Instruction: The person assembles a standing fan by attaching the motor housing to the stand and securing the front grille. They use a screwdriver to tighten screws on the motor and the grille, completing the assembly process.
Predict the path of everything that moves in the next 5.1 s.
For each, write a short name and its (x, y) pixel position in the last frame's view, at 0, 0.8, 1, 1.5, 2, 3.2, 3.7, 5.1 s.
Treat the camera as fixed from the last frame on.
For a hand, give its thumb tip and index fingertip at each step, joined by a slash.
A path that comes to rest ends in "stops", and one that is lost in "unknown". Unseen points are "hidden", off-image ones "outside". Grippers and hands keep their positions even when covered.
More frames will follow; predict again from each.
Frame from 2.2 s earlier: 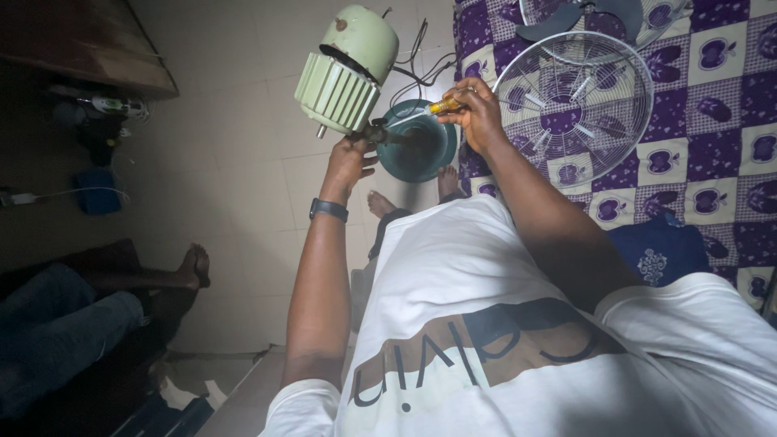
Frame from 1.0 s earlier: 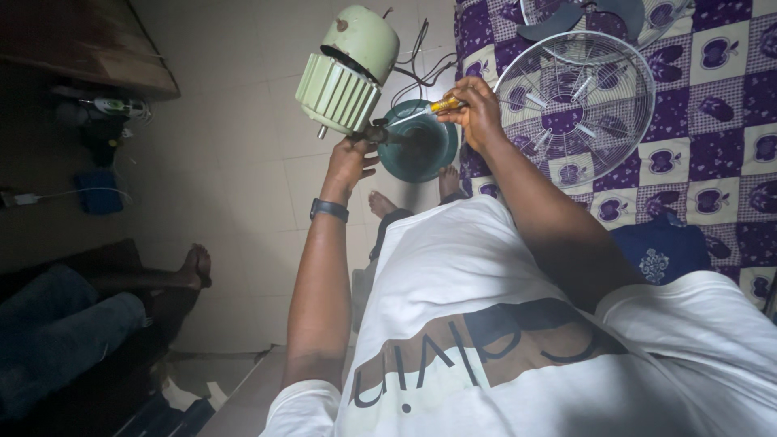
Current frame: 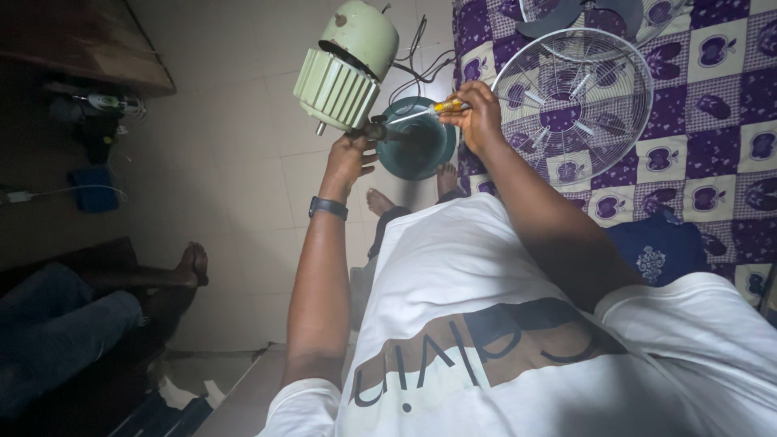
right hand: (464, 92)/(462, 87) (461, 92)/(460, 88) (460, 93)/(459, 88) (456, 91)/(454, 87) (460, 93)/(459, 87) (451, 94)/(444, 83) (448, 83)/(448, 94) (450, 94)/(444, 85)

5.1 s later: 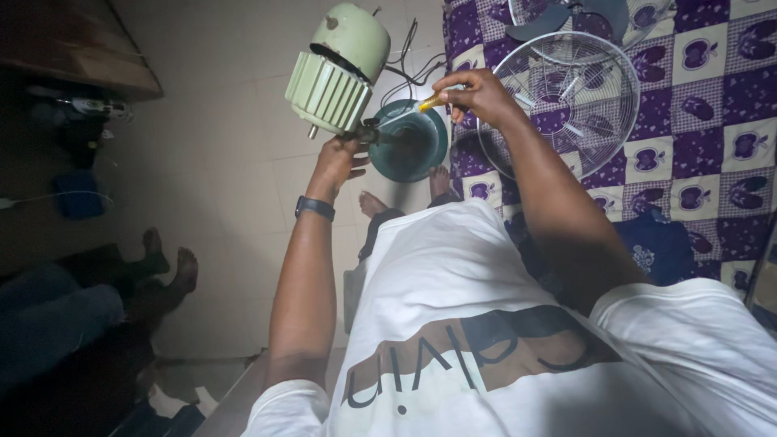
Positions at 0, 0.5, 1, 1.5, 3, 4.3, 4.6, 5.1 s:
right hand: (443, 96)/(436, 87) (445, 101)/(440, 98) (438, 101)/(436, 91) (433, 77)/(439, 84) (433, 99)/(445, 114) (433, 122)/(433, 103) (428, 117)/(439, 114) (425, 122)/(423, 105)

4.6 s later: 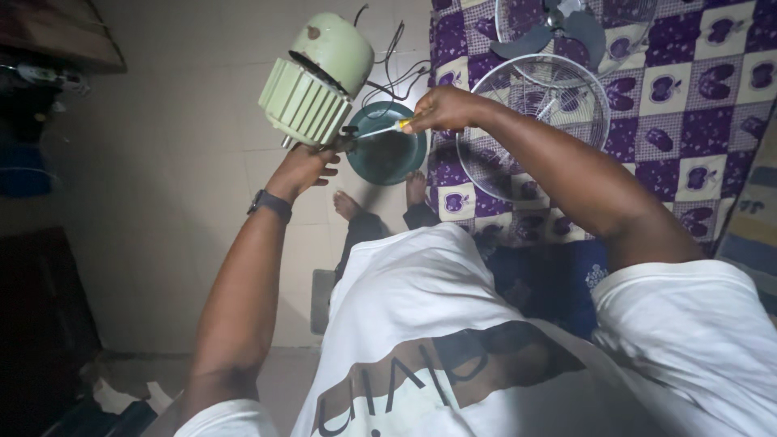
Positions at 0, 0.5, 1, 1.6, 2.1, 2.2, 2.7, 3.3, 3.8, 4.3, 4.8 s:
right hand: (406, 133)/(418, 130) (403, 138)/(402, 120) (402, 132)/(408, 127) (398, 139)/(404, 119) (395, 130)/(406, 123) (396, 128)/(410, 124) (403, 141)/(403, 120) (398, 124)/(399, 122) (405, 142)/(406, 120) (406, 140)/(411, 130) (404, 143)/(405, 126)

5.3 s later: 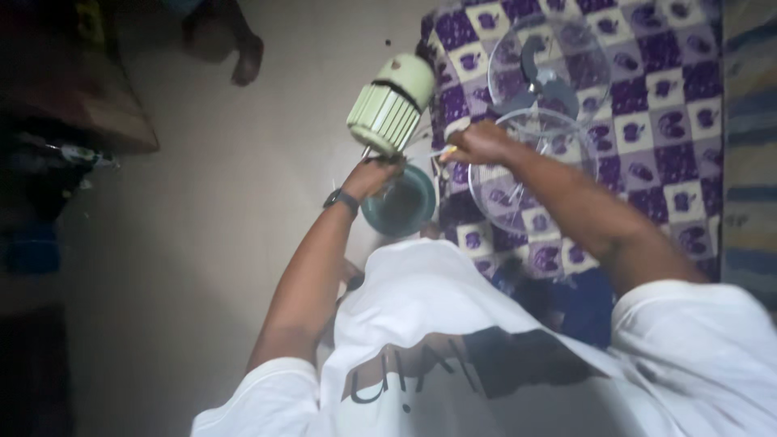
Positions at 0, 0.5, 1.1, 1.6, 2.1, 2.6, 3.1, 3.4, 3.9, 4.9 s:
yellow-handled screwdriver: (443, 151) (440, 149) (460, 135) (430, 150) (429, 131) (435, 69) (423, 59) (419, 62) (416, 64) (427, 84)
standing fan with pale green motor housing: (392, 104) (390, 99) (390, 96) (387, 99) (387, 99) (391, 94) (384, 89) (378, 87) (378, 78) (390, 93)
left hand: (390, 167)/(401, 156) (395, 164)/(394, 155) (392, 163)/(393, 163) (296, 193)/(302, 186) (274, 157)/(282, 146) (335, 65)/(344, 58) (384, 45)/(385, 40) (383, 41)/(380, 38) (381, 33)/(387, 30) (418, 61)/(426, 92)
right hand: (444, 160)/(454, 146) (443, 151)/(451, 152) (451, 147)/(464, 152) (419, 158)/(420, 165) (412, 141)/(412, 148) (415, 77)/(424, 73) (402, 67)/(415, 77) (394, 65)/(419, 80) (397, 60)/(415, 75) (414, 83)/(422, 97)

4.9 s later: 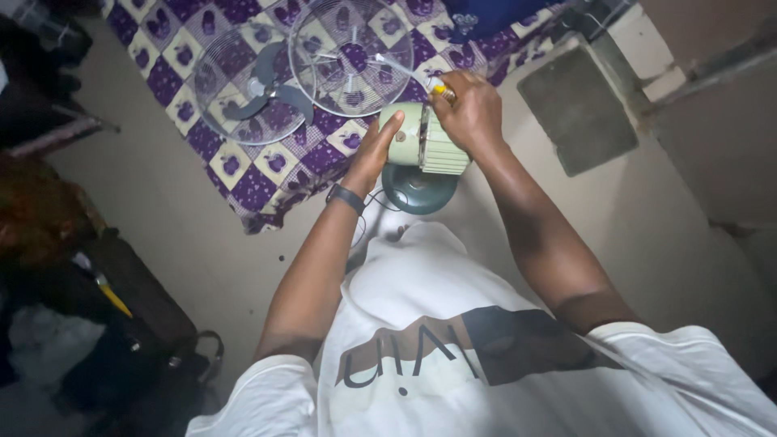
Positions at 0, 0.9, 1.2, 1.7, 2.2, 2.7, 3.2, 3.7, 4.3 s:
left hand: (397, 115)/(403, 111) (400, 116)/(399, 112) (401, 120)/(396, 117) (387, 130)/(391, 129) (390, 159)/(386, 124) (393, 157)/(382, 125) (396, 150)/(382, 125) (389, 142)/(387, 129) (383, 149)/(380, 141)

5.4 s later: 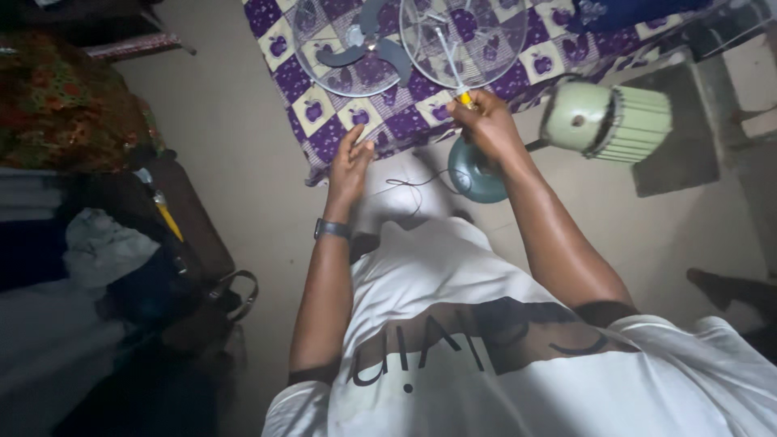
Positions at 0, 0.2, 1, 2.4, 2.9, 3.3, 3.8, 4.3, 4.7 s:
yellow-handled screwdriver: (460, 87) (441, 102) (398, 94) (412, 46) (421, 42) (387, 60) (437, 76) (445, 98) (402, 125)
grey three-blade fan propeller: (370, 45) (370, 45) (370, 45) (364, 20) (423, 41) (350, 48) (350, 57) stops
white wire rear fan grille: (463, 24) (463, 24) (463, 24) (463, 24) (463, 24) (463, 24) (454, 26) (436, 21) (317, 51)
left hand: (371, 145)/(360, 126) (342, 145)/(336, 128) (322, 112)/(324, 104) (335, 83)/(333, 79) (327, 84)/(323, 81) (357, 89)/(357, 87) (370, 135)/(373, 141) (352, 115)/(352, 111) (292, 105)/(282, 107)
right hand: (450, 108)/(456, 110) (424, 117)/(432, 122) (380, 92)/(386, 106) (397, 53)/(394, 47) (410, 40)/(414, 42) (374, 62)/(377, 68) (444, 68)/(439, 72) (435, 87)/(432, 88) (387, 135)/(383, 128)

